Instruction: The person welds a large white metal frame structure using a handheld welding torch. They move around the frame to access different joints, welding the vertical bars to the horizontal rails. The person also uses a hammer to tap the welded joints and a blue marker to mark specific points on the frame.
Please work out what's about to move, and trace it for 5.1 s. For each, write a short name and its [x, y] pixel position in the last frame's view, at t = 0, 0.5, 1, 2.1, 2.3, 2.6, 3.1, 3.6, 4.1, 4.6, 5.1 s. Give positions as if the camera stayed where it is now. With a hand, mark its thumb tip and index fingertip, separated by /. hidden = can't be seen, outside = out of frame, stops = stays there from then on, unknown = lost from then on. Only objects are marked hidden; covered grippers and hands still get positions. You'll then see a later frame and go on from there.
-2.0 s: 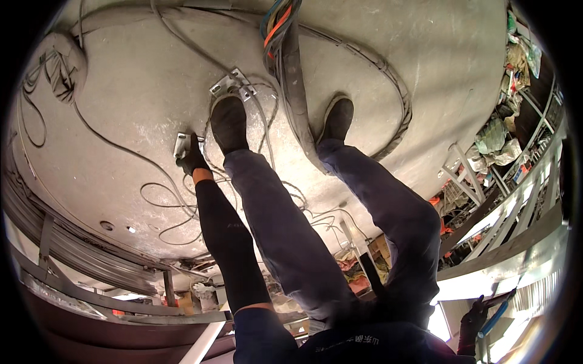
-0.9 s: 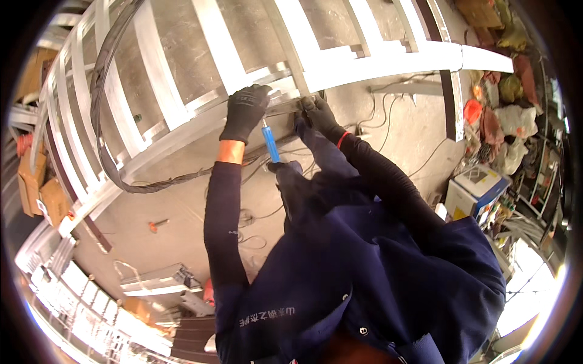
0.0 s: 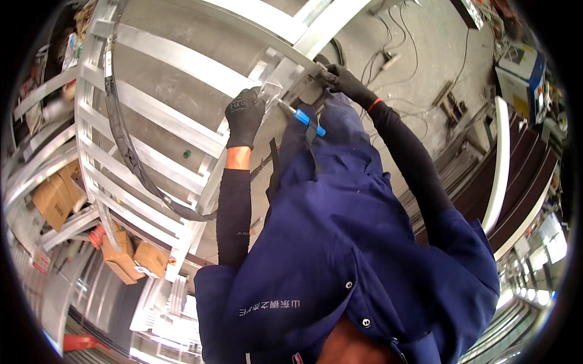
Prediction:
left hand: [264, 100]/[260, 92] [269, 102]/[265, 93] [273, 102]/[269, 92] [273, 102]/[271, 90] [271, 104]/[266, 92] [272, 125]/[271, 120] [289, 104]/[292, 105] [292, 105]/[295, 104] [290, 102]/[297, 102] [289, 102]/[295, 97] [287, 104]/[293, 102]
right hand: [321, 76]/[321, 80] [307, 130]/[312, 121] [323, 120]/[317, 116] [322, 121]/[313, 135] [322, 120]/[312, 131] [318, 123]/[314, 132] [315, 132]/[313, 125] [322, 128]/[317, 136] [327, 124]/[318, 134] [328, 128]/[322, 140] [326, 127]/[316, 127]

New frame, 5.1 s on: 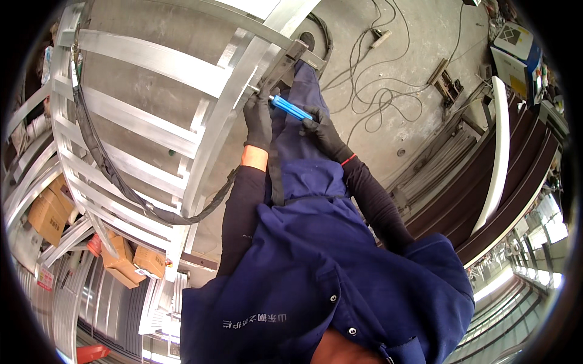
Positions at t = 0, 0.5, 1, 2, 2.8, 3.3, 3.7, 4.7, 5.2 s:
right hand: [312, 110]/[301, 112] [310, 111]/[301, 109] [300, 118]/[300, 115] [288, 112]/[291, 109] [284, 110]/[293, 105] [289, 108]/[297, 109] [284, 107]/[294, 109] [284, 104]/[296, 116] [287, 100]/[296, 111]

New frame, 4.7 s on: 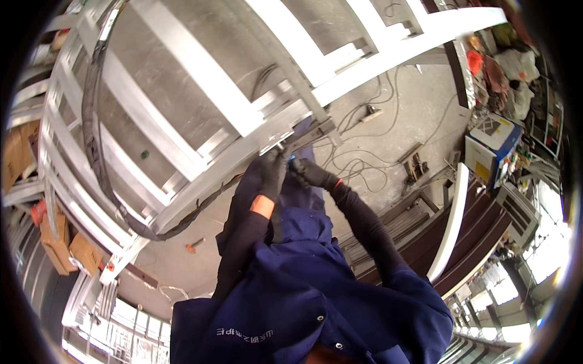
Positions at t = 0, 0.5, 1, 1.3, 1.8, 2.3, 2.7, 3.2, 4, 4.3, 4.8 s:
long bar clamp with blue handle: [292, 159] [296, 166] [303, 171] [303, 171] [303, 171] [303, 171] [303, 171] [303, 171] hidden hidden hidden
silver handheld welding torch with black cable: [111, 22] [111, 22] [111, 22] [110, 24] [86, 37] [83, 258] hidden [78, 327] [104, 236] [109, 234] [110, 234]
left hand: [286, 148]/[287, 145] [291, 146]/[294, 146] [190, 174]/[199, 174] [97, 93]/[84, 90] [84, 120]/[82, 130] [208, 333]/[217, 324] outside outside [89, 271]/[86, 260] [91, 260]/[89, 248] [91, 260]/[89, 250]
right hand: [291, 162]/[295, 173] [296, 159]/[296, 169] [328, 147]/[323, 154] [368, 213]/[368, 220] [329, 242]/[329, 247] [174, 337]/[136, 305] unknown

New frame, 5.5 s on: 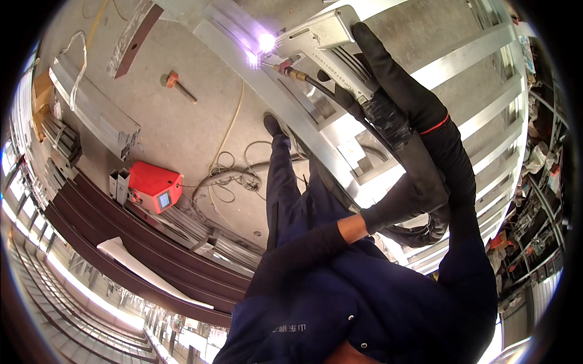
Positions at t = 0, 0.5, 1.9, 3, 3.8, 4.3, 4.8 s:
silver handheld welding torch with black cable: [322, 43] [323, 46] [341, 72] [381, 144] [385, 142] [385, 148] [388, 151]
left hand: [441, 201]/[441, 184] [441, 202]/[441, 182] [439, 210]/[439, 192] [437, 257]/[440, 241] [442, 253]/[447, 236] [440, 254]/[444, 236] [439, 255]/[441, 239]
right hand: [365, 37]/[334, 71] [364, 35]/[334, 70] [383, 62]/[351, 96] [405, 164]/[387, 175] [407, 157]/[386, 171] [409, 163]/[388, 176] [410, 168]/[391, 179]

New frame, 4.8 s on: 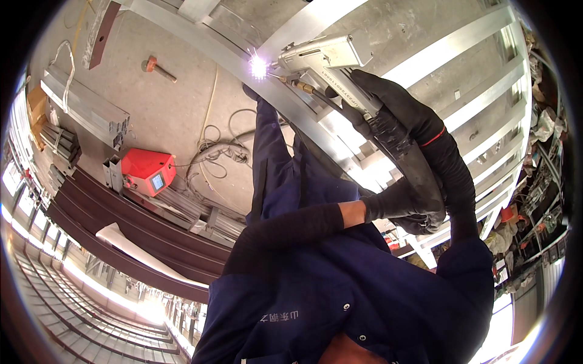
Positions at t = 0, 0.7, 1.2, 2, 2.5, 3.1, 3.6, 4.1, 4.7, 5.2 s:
silver handheld welding torch with black cable: [328, 62] [336, 73] [391, 143] [393, 143] [389, 136] [388, 136] [388, 135] [390, 138] [393, 143] [394, 147]
left hand: [434, 211]/[437, 189] [435, 218]/[438, 194] [418, 291]/[426, 281] [443, 239]/[448, 223] [444, 230]/[449, 217] [444, 231]/[447, 221] [444, 231]/[447, 219] [444, 233]/[446, 218] [442, 236]/[444, 219] [441, 238]/[444, 222]
right hand: [355, 71]/[336, 94] [365, 81]/[345, 105] [421, 183]/[388, 183] [416, 161]/[397, 169] [410, 151]/[392, 158] [409, 149]/[391, 161] [408, 149]/[388, 157] [409, 154]/[392, 164] [412, 157]/[395, 166] [413, 162]/[394, 170]

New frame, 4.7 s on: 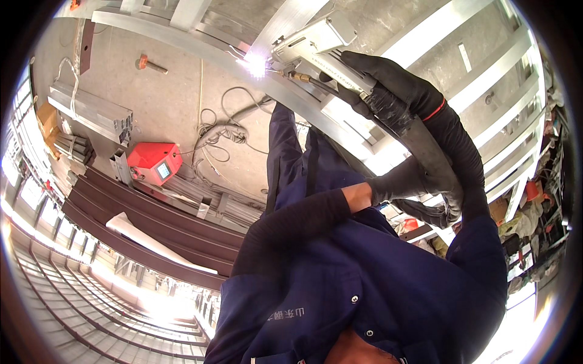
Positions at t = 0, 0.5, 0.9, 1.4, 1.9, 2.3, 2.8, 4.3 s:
silver handheld welding torch with black cable: [320, 48] [326, 55] [445, 102] outside outside [440, 232] [401, 137] [392, 131]
left hand: [445, 190]/[447, 166] [445, 195]/[448, 172] [387, 199]/[402, 189] [286, 135]/[295, 135] [283, 134]/[288, 142] [277, 165]/[275, 155] [282, 193]/[289, 193] [283, 189]/[290, 190]
right hand: [346, 54]/[333, 79] [352, 62]/[337, 87] [474, 138]/[434, 121] [388, 353]/[394, 330] [389, 351]/[391, 334] [448, 246]/[429, 234] [422, 144]/[404, 150] [410, 140]/[391, 147]

